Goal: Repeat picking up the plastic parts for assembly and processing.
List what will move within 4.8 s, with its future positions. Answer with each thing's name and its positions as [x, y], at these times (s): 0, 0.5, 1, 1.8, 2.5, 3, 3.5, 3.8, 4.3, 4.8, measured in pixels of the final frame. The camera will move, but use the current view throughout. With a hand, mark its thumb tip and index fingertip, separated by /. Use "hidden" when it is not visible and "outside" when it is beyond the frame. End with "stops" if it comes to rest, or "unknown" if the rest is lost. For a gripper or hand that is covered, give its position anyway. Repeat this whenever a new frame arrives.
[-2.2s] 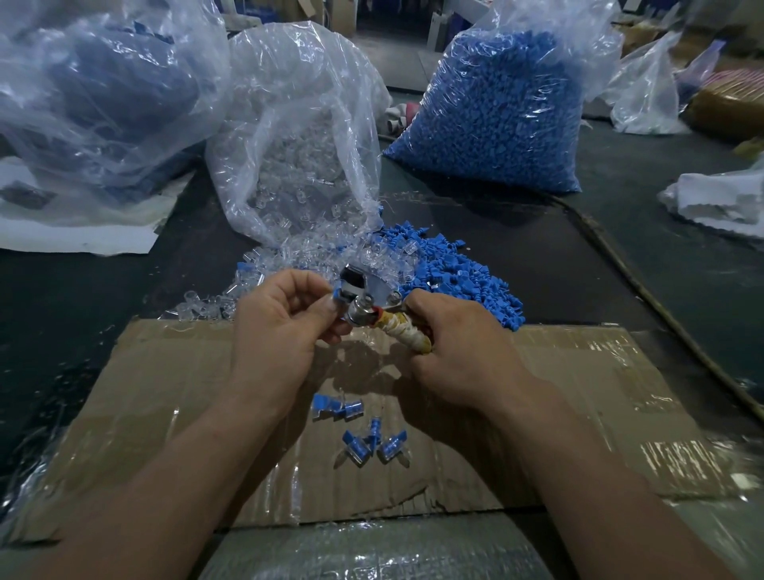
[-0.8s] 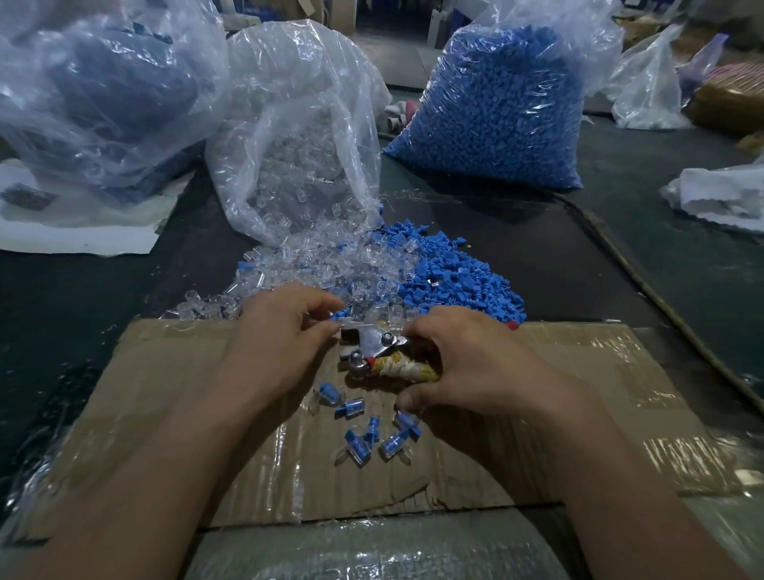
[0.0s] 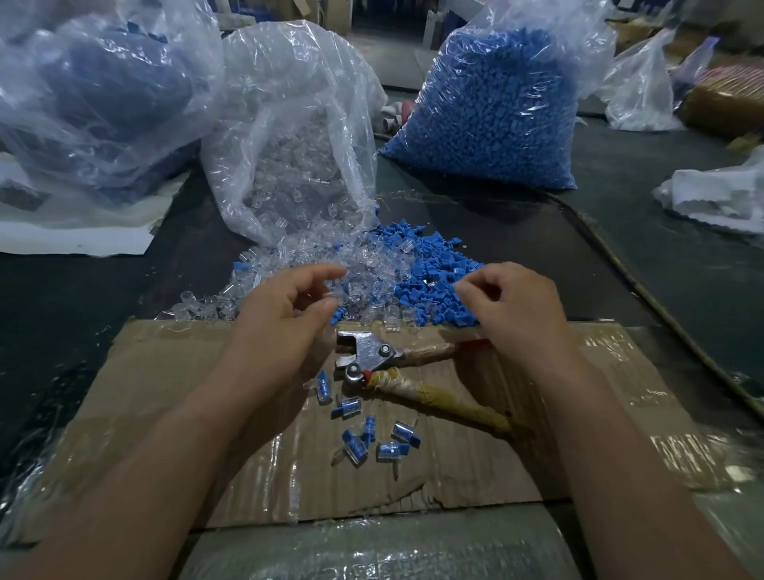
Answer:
blue and clear plastic connector: [335, 288] [350, 295] [356, 301] [370, 323] [373, 317] [370, 318] [375, 320] [376, 326] [360, 308] [356, 301]
left hand: [334, 298]/[353, 266] [351, 315]/[357, 279] [363, 328]/[363, 292] [372, 336]/[372, 318] [372, 332]/[386, 317] [370, 327]/[371, 321] [365, 330]/[372, 322] [372, 338]/[372, 332] [358, 322]/[356, 315] [353, 312]/[349, 305]
right hand: [451, 278]/[451, 287] [420, 312]/[429, 304] [434, 276]/[438, 287] [366, 332]/[362, 321] [368, 326]/[374, 292] [353, 342]/[354, 308] [367, 331]/[362, 293] [368, 336]/[360, 298] [394, 364]/[396, 322] [415, 399]/[394, 338]

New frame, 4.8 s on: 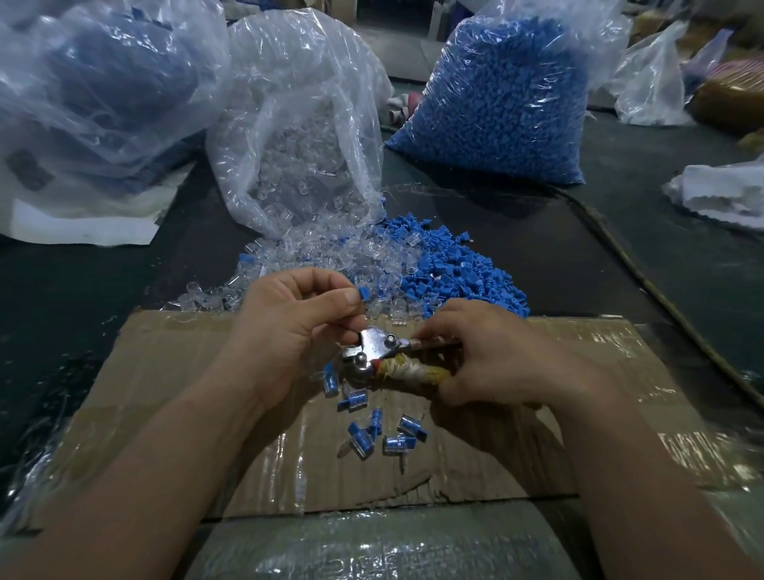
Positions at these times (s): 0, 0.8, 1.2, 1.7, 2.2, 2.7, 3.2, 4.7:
metal cutting pliers with yellow wrapped handle: [401, 362] [419, 280] [398, 292] [396, 299] [397, 297] [420, 293] [389, 343] [404, 363]
blue and clear plastic connector: [363, 294] [348, 280] [352, 281] [351, 279] [352, 279] [388, 426] stops
left hand: [360, 305]/[356, 298] [347, 289]/[345, 283] [351, 288]/[354, 283] [350, 287]/[353, 287] [348, 285]/[348, 282] [395, 373]/[407, 365] [328, 296]/[334, 277] [343, 290]/[346, 276]
right hand: [421, 393]/[400, 332] [436, 316]/[441, 297] [413, 330]/[414, 302] [405, 334]/[414, 324] [402, 329]/[404, 306] [435, 321]/[426, 287] [379, 385]/[387, 324] [446, 291]/[432, 256]

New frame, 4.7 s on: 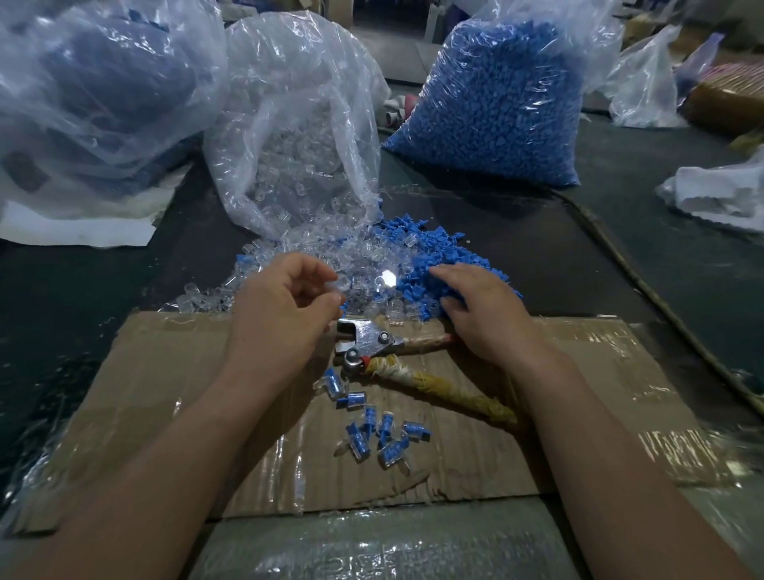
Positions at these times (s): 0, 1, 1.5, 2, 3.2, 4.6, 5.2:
blue and clear plastic connector: [338, 285] [350, 291] [354, 292] [354, 292] [366, 304] [375, 302] [373, 302]
left hand: [341, 292]/[344, 278] [351, 299]/[355, 287] [353, 299]/[358, 282] [354, 301]/[362, 279] [364, 306]/[372, 288] [372, 318]/[377, 304] [369, 320]/[369, 301]
right hand: [442, 292]/[429, 258] [436, 299]/[420, 282] [452, 274]/[435, 257] [435, 280]/[431, 270] [371, 313]/[366, 294] [377, 308]/[372, 276] [380, 305]/[368, 275]

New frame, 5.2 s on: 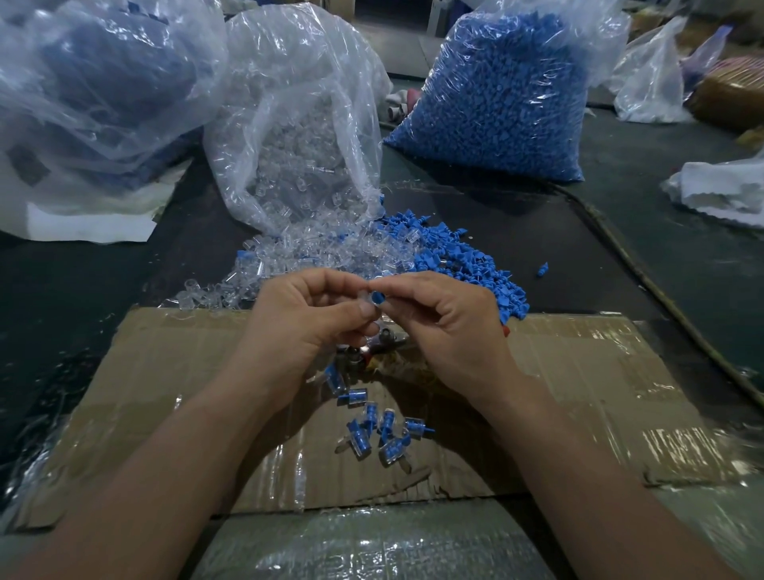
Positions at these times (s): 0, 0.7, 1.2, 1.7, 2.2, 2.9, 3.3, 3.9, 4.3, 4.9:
metal cutting pliers with yellow wrapped handle: [389, 356] [389, 356] [389, 356] [389, 356] [391, 331] [393, 283] [389, 292] [398, 290] [430, 270] [387, 339]
blue and clear plastic connector: [375, 298] [372, 307] [375, 312] [356, 293] [349, 284] [340, 274] [339, 271] [332, 269] [395, 366] [394, 405]
left hand: [370, 316]/[371, 297] [372, 322]/[369, 308] [373, 323]/[370, 312] [354, 305]/[350, 294] [346, 296]/[344, 287] [340, 285]/[340, 276] [340, 284]/[340, 275] [328, 278]/[330, 271] [384, 355]/[387, 356] [314, 288]/[311, 246]
right hand: [382, 301]/[370, 271] [370, 314]/[365, 286] [370, 318]/[364, 293] [429, 396]/[414, 328] [409, 352]/[420, 336] [399, 313]/[420, 291] [391, 323]/[408, 303] [410, 318]/[408, 293] [438, 300]/[444, 272] [386, 368]/[401, 329]

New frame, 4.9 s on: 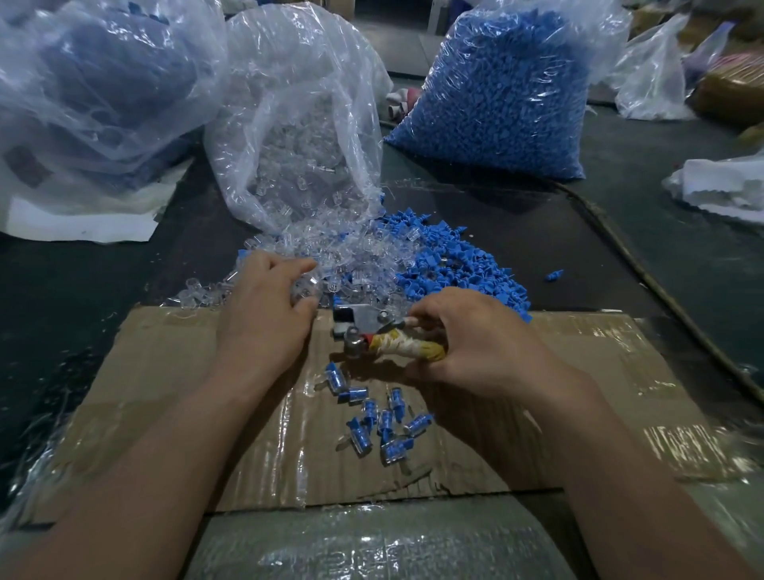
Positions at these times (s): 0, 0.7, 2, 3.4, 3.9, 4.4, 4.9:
metal cutting pliers with yellow wrapped handle: [387, 336] [385, 343] [408, 352] stops
left hand: [314, 286]/[311, 244] [309, 280]/[312, 261] [373, 324]/[365, 302] [368, 308]/[369, 305] [370, 307]/[371, 305] stops
right hand: [386, 365]/[401, 326] [386, 377]/[394, 310] [408, 298]/[401, 291] [423, 278]/[408, 258] [411, 292]/[407, 286] [426, 289]/[416, 287] [425, 289]/[416, 272]

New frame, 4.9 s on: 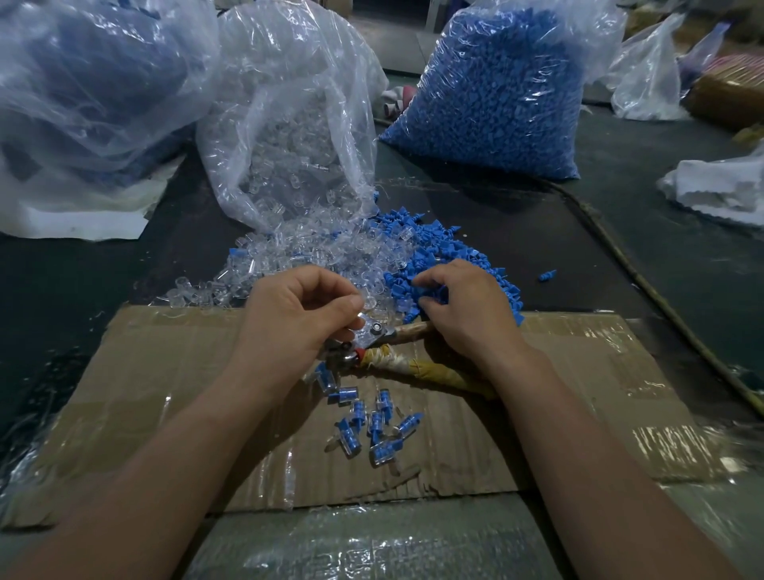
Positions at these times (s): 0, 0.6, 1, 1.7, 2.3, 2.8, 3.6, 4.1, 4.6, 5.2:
metal cutting pliers with yellow wrapped handle: [401, 354] [401, 354] [401, 354] [401, 354] [401, 354] [401, 354] [390, 351] [390, 309] [381, 285] [380, 290]
blue and clear plastic connector: [364, 301] [362, 293] [365, 295] [364, 300] [372, 306] [373, 309] [351, 289] [332, 276] [331, 269] [329, 269]
left hand: [364, 306]/[361, 302] [356, 299]/[363, 283] [362, 299]/[364, 291] [361, 303]/[359, 301] [362, 309]/[367, 303] [368, 317]/[370, 308] [345, 304]/[346, 293] [330, 287]/[329, 277] [331, 282]/[333, 272] [328, 278]/[332, 272]
right hand: [417, 289]/[409, 272] [400, 271]/[399, 276] [370, 288]/[376, 299] [356, 313]/[356, 284] [375, 308]/[367, 283] [373, 312]/[367, 289] [409, 404]/[391, 315] [413, 327]/[413, 311] [403, 325]/[406, 297] [397, 330]/[394, 306]

